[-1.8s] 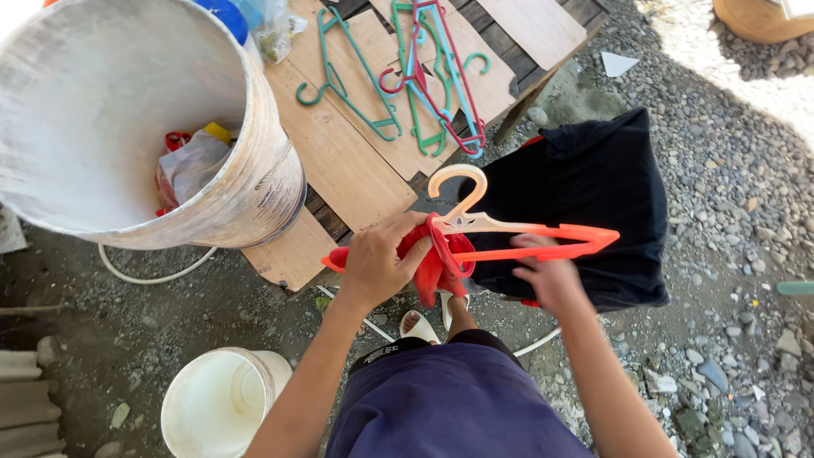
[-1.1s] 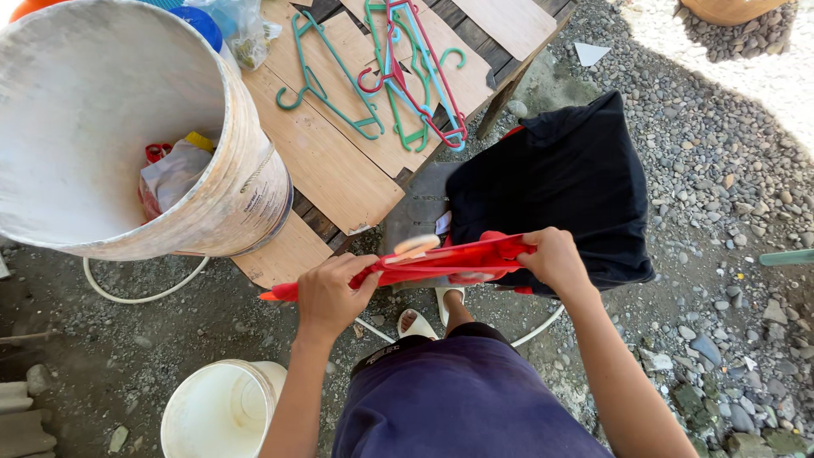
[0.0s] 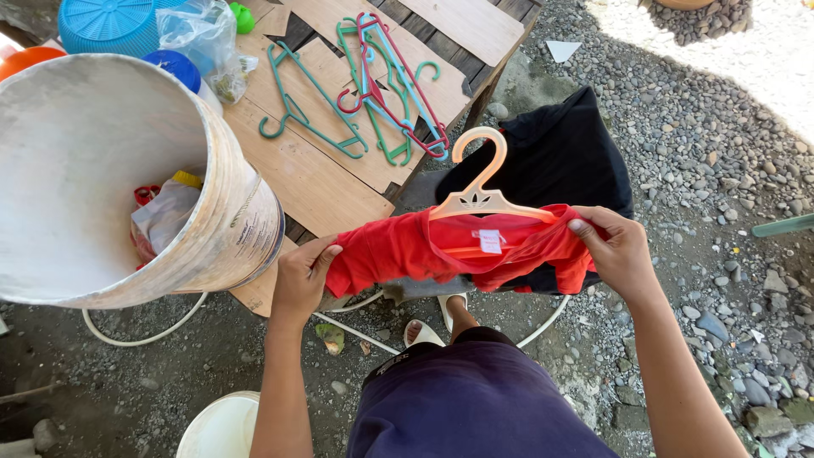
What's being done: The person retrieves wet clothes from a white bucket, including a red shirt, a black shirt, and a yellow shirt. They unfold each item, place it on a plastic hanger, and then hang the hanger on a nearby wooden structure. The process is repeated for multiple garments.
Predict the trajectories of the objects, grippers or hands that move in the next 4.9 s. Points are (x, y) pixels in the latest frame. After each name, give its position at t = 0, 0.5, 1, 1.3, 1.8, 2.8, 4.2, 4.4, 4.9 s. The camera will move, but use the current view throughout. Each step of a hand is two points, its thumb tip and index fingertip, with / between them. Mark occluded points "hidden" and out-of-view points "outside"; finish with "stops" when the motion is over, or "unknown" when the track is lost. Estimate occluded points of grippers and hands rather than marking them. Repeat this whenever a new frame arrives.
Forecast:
red I love SG shirt: (452, 253) (506, 214) (581, 135) (592, 158) (593, 138) stops
peach and orange hanger: (476, 201) (495, 200) (634, 135) (662, 165) hidden hidden hidden hidden hidden
yellow Minion shorts: (165, 216) (165, 216) (165, 216) (165, 216) (165, 216) (165, 216) (296, 27) (390, 111) (493, 208)
large worn white bucket: (125, 184) (125, 184) (125, 184) (125, 184) (125, 184) (159, 244) (148, 213) stops
left hand: (336, 240)/(338, 234) (382, 213)/(374, 195) (419, 164)/(412, 144) (418, 157)/(418, 141) (388, 146)/(389, 135) (217, 274)/(219, 310) (256, 127)/(245, 107) (357, 132)/(366, 124) (478, 163)/(484, 161)
right hand: (572, 222)/(567, 211) (587, 230)/(581, 218) (672, 215)/(667, 208) (667, 233)/(704, 224) (573, 213)/(624, 183) (107, 162)/(83, 157) outside (484, 59)/(484, 25) (556, 179)/(560, 167)

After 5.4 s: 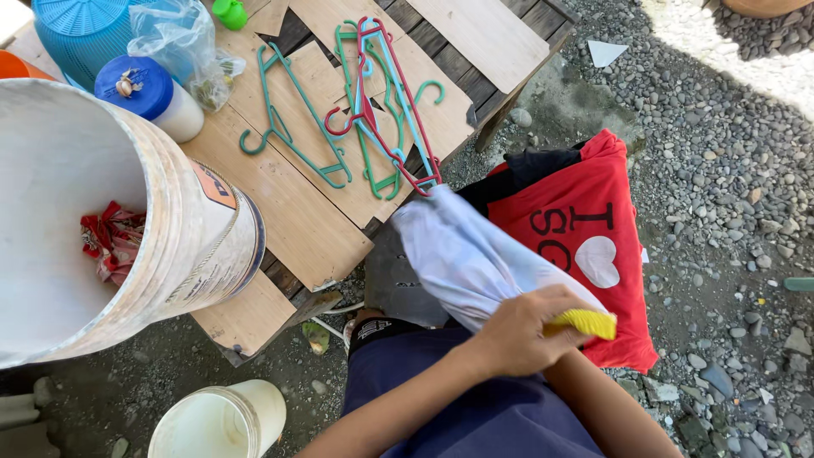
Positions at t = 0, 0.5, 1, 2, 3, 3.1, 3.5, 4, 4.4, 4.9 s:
yellow Minion shorts: (490, 267) (469, 258) (455, 240) (435, 263) (480, 249) (492, 240) (429, 238) (498, 232) (469, 221) (428, 236)
left hand: (586, 334)/(599, 314) (422, 198)/(431, 198) (463, 269)/(463, 272) (487, 259)/(485, 244) (390, 227)/(412, 224) (384, 231)/(407, 226) (448, 230)/(470, 232) (406, 245)/(401, 257) (394, 237)/(386, 226) (353, 262)/(357, 245)
right hand: (482, 257)/(470, 250) (477, 236)/(458, 235) (500, 232)/(467, 223) (496, 276)/(489, 277) (560, 222)/(547, 215) (612, 219)/(623, 210) (461, 270)/(462, 249) (573, 186)/(576, 174) (558, 197)/(535, 185) (488, 205)/(467, 199)

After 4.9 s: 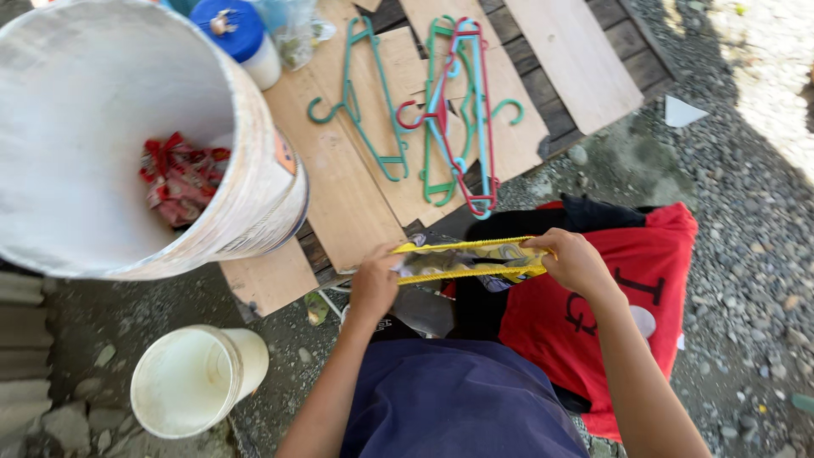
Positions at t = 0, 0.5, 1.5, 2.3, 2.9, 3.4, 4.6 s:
yellow Minion shorts: (471, 262) (403, 257) (416, 261) (464, 298) (453, 284) (444, 283) (495, 278)
dark red hanger: (460, 117) (462, 103) (518, 283) (530, 309) (548, 307) (493, 279) (507, 264)
left hand: (393, 267)/(403, 252) (392, 269)/(397, 241) (390, 250)/(379, 207) (479, 280)/(471, 275) (467, 276)/(457, 279) (433, 271)/(426, 271) (469, 244)/(466, 229)
right hand: (546, 256)/(525, 242) (465, 203)/(501, 148) (616, 367)/(600, 345) (587, 305)/(547, 314) (494, 279)/(485, 266) (504, 287)/(501, 271) (578, 287)/(579, 270)

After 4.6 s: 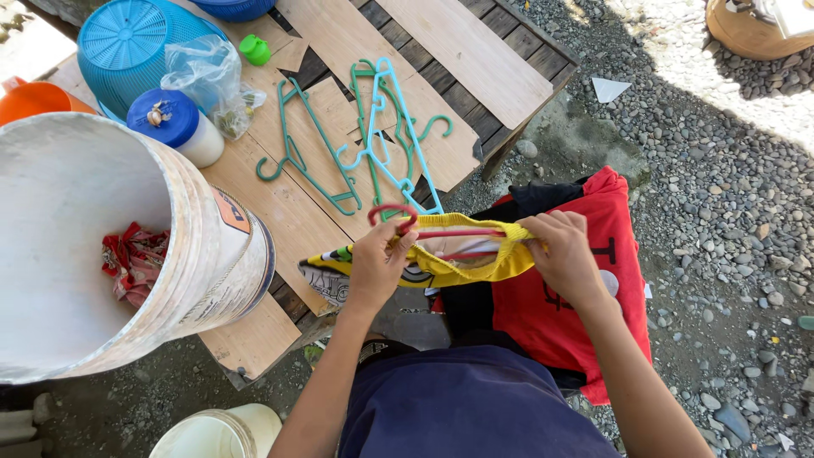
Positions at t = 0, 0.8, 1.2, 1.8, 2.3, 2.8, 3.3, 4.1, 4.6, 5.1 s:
yellow Minion shorts: (445, 254) (490, 244) (527, 265) (585, 282) (505, 261) stops
dark red hanger: (445, 235) (549, 192) (586, 227) (658, 281) (636, 285) hidden hidden hidden hidden hidden
red and pink patterned garment: (134, 263) (134, 263) (134, 263) (134, 263) (134, 263) (134, 263) (134, 263) (134, 263) (165, 273) (177, 259)
large worn white bucket: (117, 248) (117, 248) (117, 248) (117, 248) (117, 248) (117, 248) (136, 242) (116, 223) (114, 254) (114, 254)
left hand: (414, 233)/(409, 222) (343, 210)/(349, 210) (439, 243)/(433, 237) (449, 229)/(449, 218) (326, 214)/(329, 199) outside (75, 342)/(74, 340) (148, 234)/(153, 223) (186, 256)/(156, 229) (172, 258)/(147, 259)
right hand: (525, 241)/(520, 227) (630, 253)/(626, 240) (653, 310)/(649, 300) (648, 363)/(653, 357) (520, 225)/(546, 194) (167, 220)/(154, 184) (17, 319)/(16, 307) (34, 407)/(61, 372) (51, 388)/(34, 371) (212, 266)/(205, 227)

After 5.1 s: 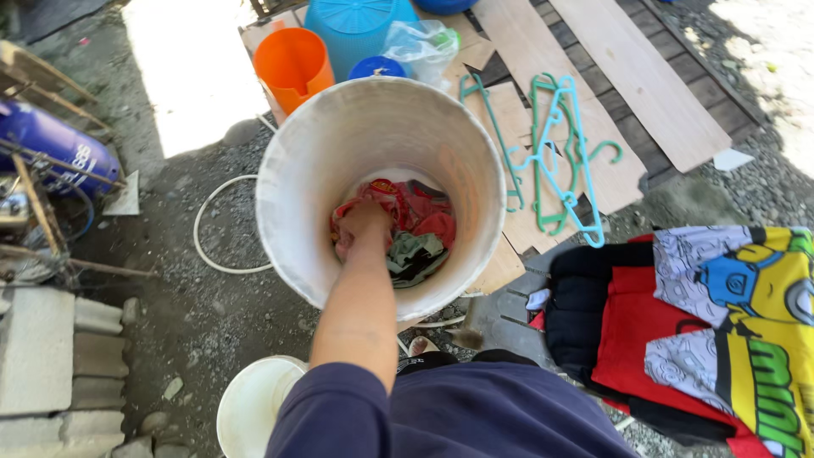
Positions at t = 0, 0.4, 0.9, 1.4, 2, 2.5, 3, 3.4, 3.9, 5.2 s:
red and pink patterned garment: (362, 214) (406, 190) (409, 170) (460, 164) (651, 134) (610, 162) (683, 260) (564, 260) (594, 259) (620, 337)
left hand: (381, 214)/(356, 207) (399, 146)/(394, 151) (408, 123)/(394, 129) (464, 53)/(461, 64) (729, 114)/(715, 62) (630, 91)/(636, 99) (645, 266)/(645, 258) (575, 245)/(583, 237) (558, 248)/(557, 240) (560, 285)/(562, 291)
right hand: (585, 251)/(580, 214) (604, 246)/(606, 198) (628, 229)/(641, 166) (642, 200)/(650, 113) (652, 178)/(641, 130) (661, 243)/(644, 232) (793, 155)/(768, 165) (614, 275)/(586, 248) (680, 244)/(670, 232) (663, 314)/(659, 317)

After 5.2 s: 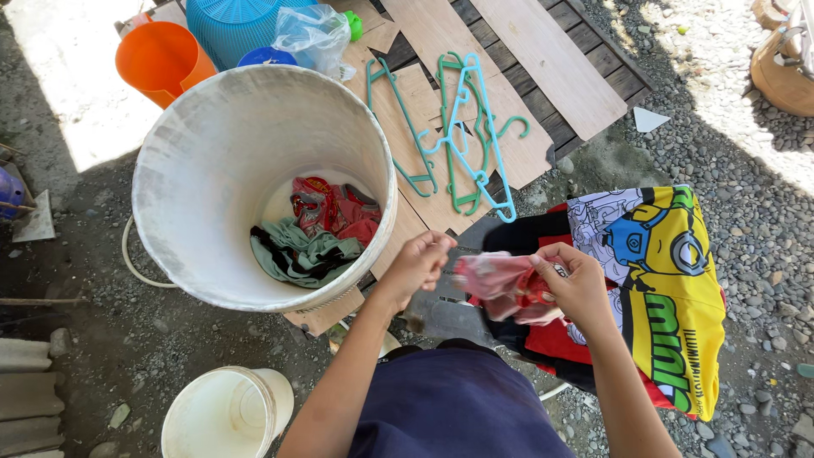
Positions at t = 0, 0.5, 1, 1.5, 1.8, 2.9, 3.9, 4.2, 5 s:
red and pink patterned garment: (509, 286) (485, 311) (489, 291) (442, 269) (487, 270) (517, 229) (511, 259) (493, 276) (501, 249)
left hand: (446, 247)/(452, 252) (480, 284)/(467, 276) (467, 269)/(470, 270) (496, 251)/(494, 251) (550, 294)/(556, 293) (481, 262)/(485, 256) (537, 306)/(554, 279) (445, 231)/(453, 217) (465, 249)/(475, 255)
right hand: (534, 258)/(533, 261) (503, 283)/(487, 281) (483, 286)/(470, 290) (475, 275)/(477, 283) (494, 212)/(474, 206) (571, 228)/(578, 176) (489, 240)/(475, 230) (524, 253)/(515, 253) (545, 229)/(530, 200)

